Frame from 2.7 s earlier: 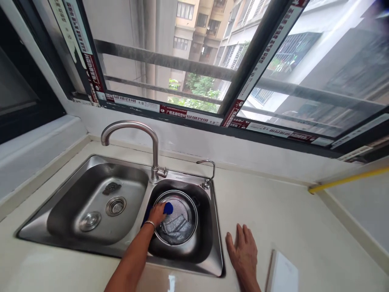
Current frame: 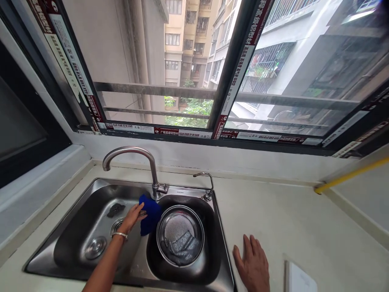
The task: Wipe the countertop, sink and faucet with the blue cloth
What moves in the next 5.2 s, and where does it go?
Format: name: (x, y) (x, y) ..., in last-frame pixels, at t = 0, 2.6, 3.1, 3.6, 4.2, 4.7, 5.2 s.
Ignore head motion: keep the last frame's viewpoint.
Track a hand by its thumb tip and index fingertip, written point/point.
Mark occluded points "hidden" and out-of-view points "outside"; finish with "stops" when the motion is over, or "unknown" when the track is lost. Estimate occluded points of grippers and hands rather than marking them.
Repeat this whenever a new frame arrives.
blue cloth: (150, 213) hidden (150, 198) (149, 198) (151, 197) stops
right hand: (237, 248)/(244, 238) (239, 269)/(245, 258) stops

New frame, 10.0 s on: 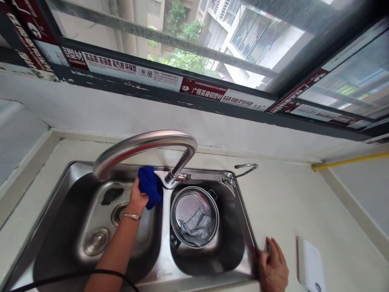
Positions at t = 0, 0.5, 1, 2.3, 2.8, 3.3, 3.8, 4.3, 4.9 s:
blue cloth: hidden (172, 216) (192, 251) (201, 208) (202, 171) (195, 176) (190, 181) stops
right hand: (264, 251)/(266, 238) (263, 249)/(265, 237) (264, 248)/(264, 235) (225, 193)/(223, 194) (208, 166)/(206, 162) (188, 167)/(181, 164) (180, 175)/(177, 171) (179, 173)/(177, 169) (180, 172)/(177, 168)

